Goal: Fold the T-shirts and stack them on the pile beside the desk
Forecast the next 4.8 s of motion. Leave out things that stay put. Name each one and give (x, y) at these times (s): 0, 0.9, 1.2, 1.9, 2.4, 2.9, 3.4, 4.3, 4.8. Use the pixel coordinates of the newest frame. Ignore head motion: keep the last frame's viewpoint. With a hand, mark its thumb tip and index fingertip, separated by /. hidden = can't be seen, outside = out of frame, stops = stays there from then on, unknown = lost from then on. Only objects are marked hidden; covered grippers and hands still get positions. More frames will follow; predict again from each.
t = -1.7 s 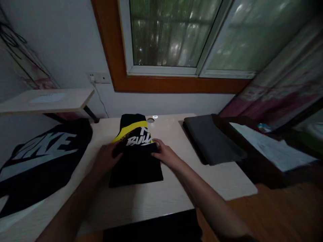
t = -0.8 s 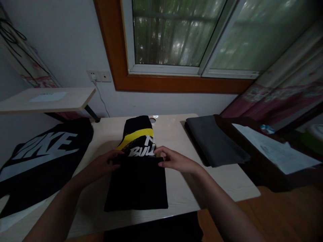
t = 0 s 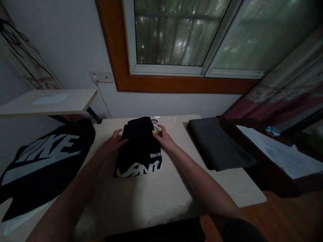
black T-shirt with yellow and white print: (138, 151) (134, 187) (133, 186) (134, 185) (131, 177) (132, 173) (132, 173) (136, 149) (135, 150)
left hand: (128, 139)/(123, 130) (115, 177)/(123, 154) (122, 153)/(120, 142) (122, 154)/(122, 147) (118, 142)/(115, 137) (117, 140)/(112, 133) (124, 158)/(128, 151) (136, 151)/(138, 141) (125, 158)/(127, 147)
right hand: (153, 135)/(157, 125) (156, 179)/(148, 166) (154, 157)/(150, 152) unknown

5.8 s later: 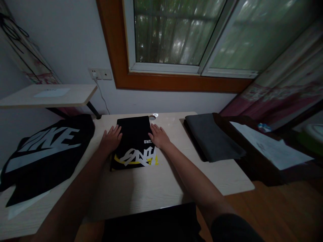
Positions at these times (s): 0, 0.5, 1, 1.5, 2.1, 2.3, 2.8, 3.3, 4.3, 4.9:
left hand: (121, 135)/(122, 128) (113, 140)/(116, 132) (112, 139)/(116, 132) (113, 138)/(116, 132) (114, 138)/(117, 132) (113, 139)/(118, 133) (113, 140)/(119, 136) (113, 140)/(119, 136) (112, 143)/(122, 139) (112, 143)/(122, 139)
right hand: (149, 134)/(150, 127) (157, 138)/(154, 131) (159, 138)/(154, 132) (159, 136)/(154, 132) (158, 138)/(153, 132) (158, 139)/(152, 133) (159, 141)/(151, 136) (160, 140)/(152, 138) (159, 141)/(151, 139) (155, 143)/(150, 141)

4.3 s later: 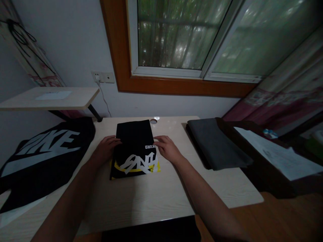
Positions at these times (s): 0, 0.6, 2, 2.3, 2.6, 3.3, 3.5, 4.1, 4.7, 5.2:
black T-shirt with yellow and white print: (135, 149) (135, 149) (135, 165) stops
left hand: (112, 147)/(122, 144) (112, 147)/(122, 144) (114, 153)/(121, 154) (119, 150)/(126, 146) (125, 148)/(129, 140) (123, 147)/(124, 137) (122, 146)/(123, 137) (118, 145)/(121, 136) (114, 142)/(116, 136) (118, 144)/(120, 138)
right hand: (161, 146)/(152, 144) (156, 148)/(151, 147) (156, 163)/(156, 163) (156, 153)/(153, 153) (151, 147)/(147, 142) (130, 146)/(133, 135) (136, 142)/(139, 132) (149, 142)/(150, 133) (151, 140)/(150, 133) (152, 139)/(150, 134)

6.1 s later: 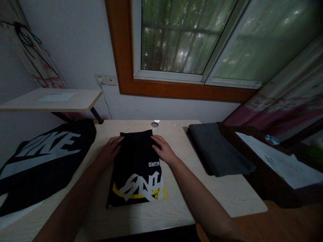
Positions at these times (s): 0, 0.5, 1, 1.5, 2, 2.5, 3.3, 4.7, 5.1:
black T-shirt with yellow and white print: (137, 167) (137, 167) (137, 164) (137, 164) (137, 164) (137, 164) (137, 164) (140, 173) (138, 164)
left hand: (119, 146)/(124, 138) (117, 142)/(122, 135) (127, 147)/(132, 139) (123, 145)/(123, 136) (120, 145)/(126, 137) (122, 146)/(126, 139) (106, 178)/(119, 171) (108, 192)/(118, 186) (112, 165)/(116, 160)
right hand: (153, 145)/(150, 137) (156, 142)/(151, 135) (153, 144)/(151, 133) (147, 147)/(147, 139) (149, 146)/(150, 138) (152, 145)/(150, 139) (160, 162)/(152, 156) (170, 182)/(165, 182) (167, 162)/(167, 162)

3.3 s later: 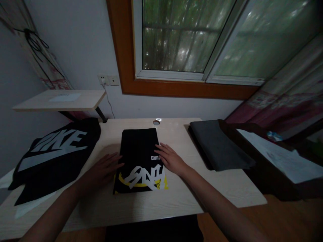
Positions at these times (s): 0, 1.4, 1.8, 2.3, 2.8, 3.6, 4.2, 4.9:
black T-shirt with yellow and white print: (140, 160) (142, 166) (141, 158) (142, 156) stops
left hand: (112, 171)/(124, 164) (114, 183)/(123, 178) (118, 158)/(121, 155) (128, 150)/(121, 141) (122, 145)/(121, 140) (135, 151)/(136, 142) (123, 161)/(126, 148) (126, 171)/(134, 164)
right hand: (161, 157)/(154, 151) (171, 173)/(166, 173) (168, 155)/(168, 155) (158, 150)/(161, 140) (163, 151)/(162, 141) (149, 153)/(151, 142) (167, 157)/(166, 147) (167, 169)/(163, 168)

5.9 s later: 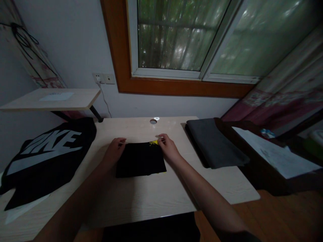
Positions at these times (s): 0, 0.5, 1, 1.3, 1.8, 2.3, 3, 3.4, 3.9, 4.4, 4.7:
left hand: (125, 143)/(127, 140) (138, 159)/(141, 149) (127, 173)/(131, 157) (124, 177)/(134, 164) (120, 173)/(130, 165) (116, 157)/(115, 147) (134, 150)/(137, 144) (135, 154)/(137, 145) (132, 174)/(140, 165) (124, 155)/(128, 149) (128, 156)/(129, 147)
right hand: (159, 140)/(158, 136) (146, 158)/(146, 146) (162, 162)/(159, 148) (160, 176)/(154, 165) (163, 172)/(156, 167) (166, 156)/(167, 151) (157, 147)/(152, 140) (149, 157)/(148, 144) (159, 152)/(156, 145) (159, 157)/(165, 164) (156, 156)/(157, 150)

